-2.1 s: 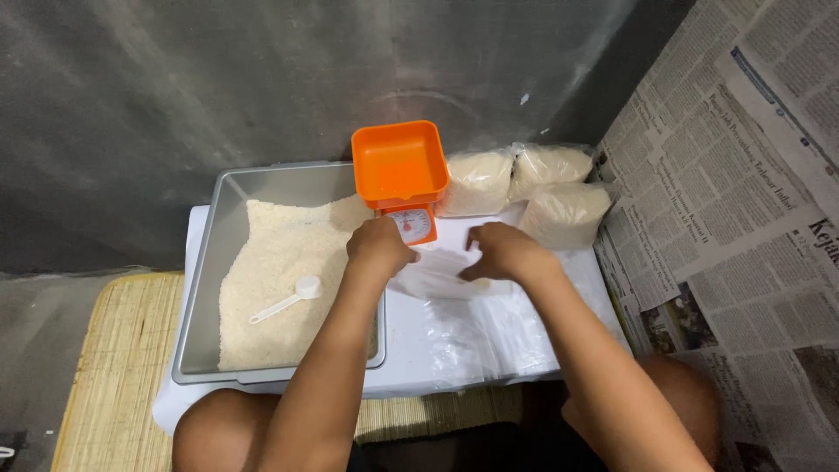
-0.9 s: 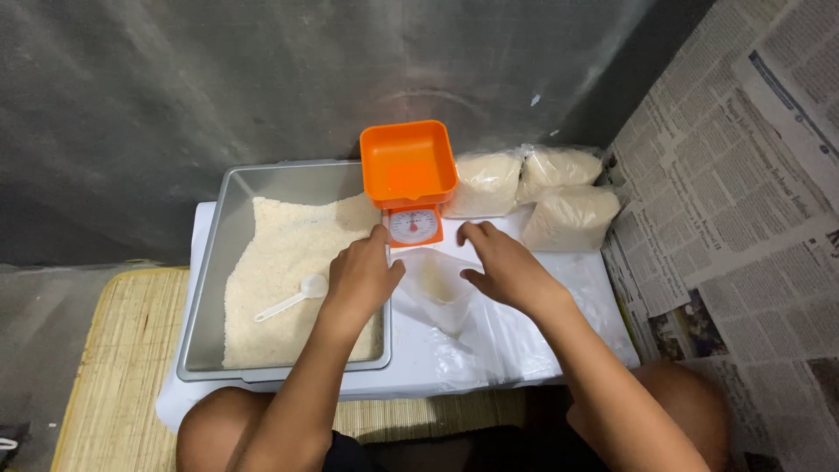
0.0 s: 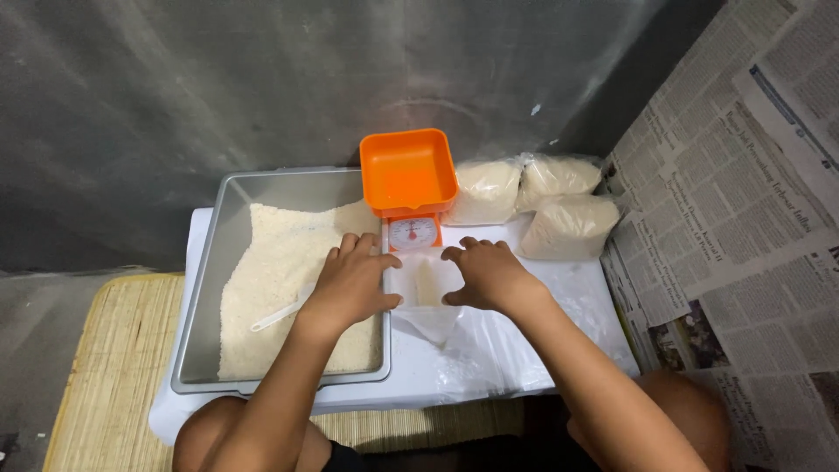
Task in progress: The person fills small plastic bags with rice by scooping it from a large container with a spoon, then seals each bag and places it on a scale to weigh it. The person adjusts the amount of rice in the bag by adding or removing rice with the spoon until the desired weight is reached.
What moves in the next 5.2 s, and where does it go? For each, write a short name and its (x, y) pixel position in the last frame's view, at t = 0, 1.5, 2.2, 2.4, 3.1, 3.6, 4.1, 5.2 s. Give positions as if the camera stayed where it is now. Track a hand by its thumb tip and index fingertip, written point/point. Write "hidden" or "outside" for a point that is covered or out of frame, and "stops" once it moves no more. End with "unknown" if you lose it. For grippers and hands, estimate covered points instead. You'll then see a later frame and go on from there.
white plastic scoop: (288, 309) (290, 292) (292, 302) (293, 303) (296, 303) (296, 300) (275, 288) (357, 269)
left hand: (393, 301)/(395, 271) (289, 289)/(291, 282) (271, 320)/(273, 314) (271, 316)/(271, 312) (283, 314)/(275, 318) (276, 310)/(274, 318) (263, 305)/(265, 296) (344, 291)/(353, 272)
right hand: (451, 302)/(448, 259) (422, 230)/(437, 231) (473, 238)/(468, 230) (484, 246)/(481, 245) (357, 385)/(367, 372) (356, 386)/(358, 368) (357, 388)/(361, 374) (414, 315)/(427, 319)

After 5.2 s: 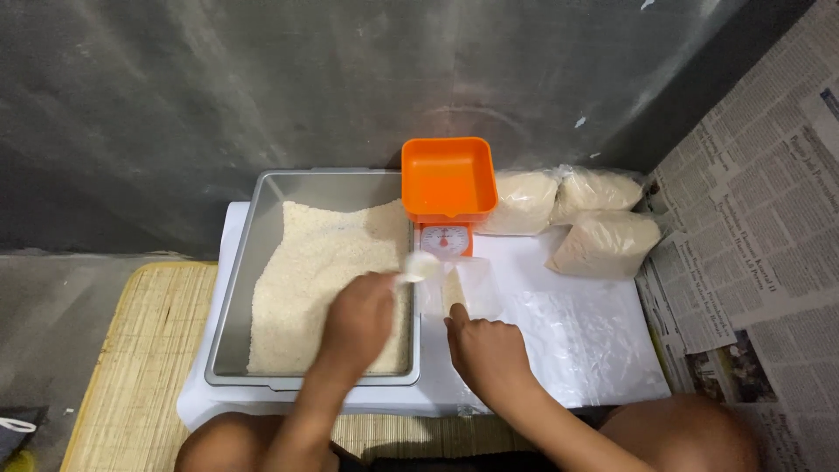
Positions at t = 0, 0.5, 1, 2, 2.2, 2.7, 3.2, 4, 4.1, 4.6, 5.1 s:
white plastic scoop: (408, 274) (338, 294) (348, 281) (341, 300) (346, 288) (366, 264) (343, 302) (333, 288) (340, 302) (349, 286) (356, 262)
left hand: (388, 294)/(398, 276) (330, 308)/(326, 301) (330, 294)/(336, 288) (329, 310)/(332, 306) (329, 300)/(334, 293) (347, 286)/(353, 269) (329, 312)/(332, 309) (321, 301)/(322, 295) (334, 315)/(331, 309) (330, 299)/(335, 293) (341, 286)/(343, 268)
right hand: (453, 323)/(466, 328) (410, 374)/(420, 372) (449, 331)/(460, 293) (436, 344)/(438, 307) (455, 327)/(462, 305) (426, 373)/(420, 340) (433, 344)/(436, 314) (416, 370)/(419, 348) (414, 371)/(417, 352) (456, 328)/(464, 309) (435, 352)/(440, 339)

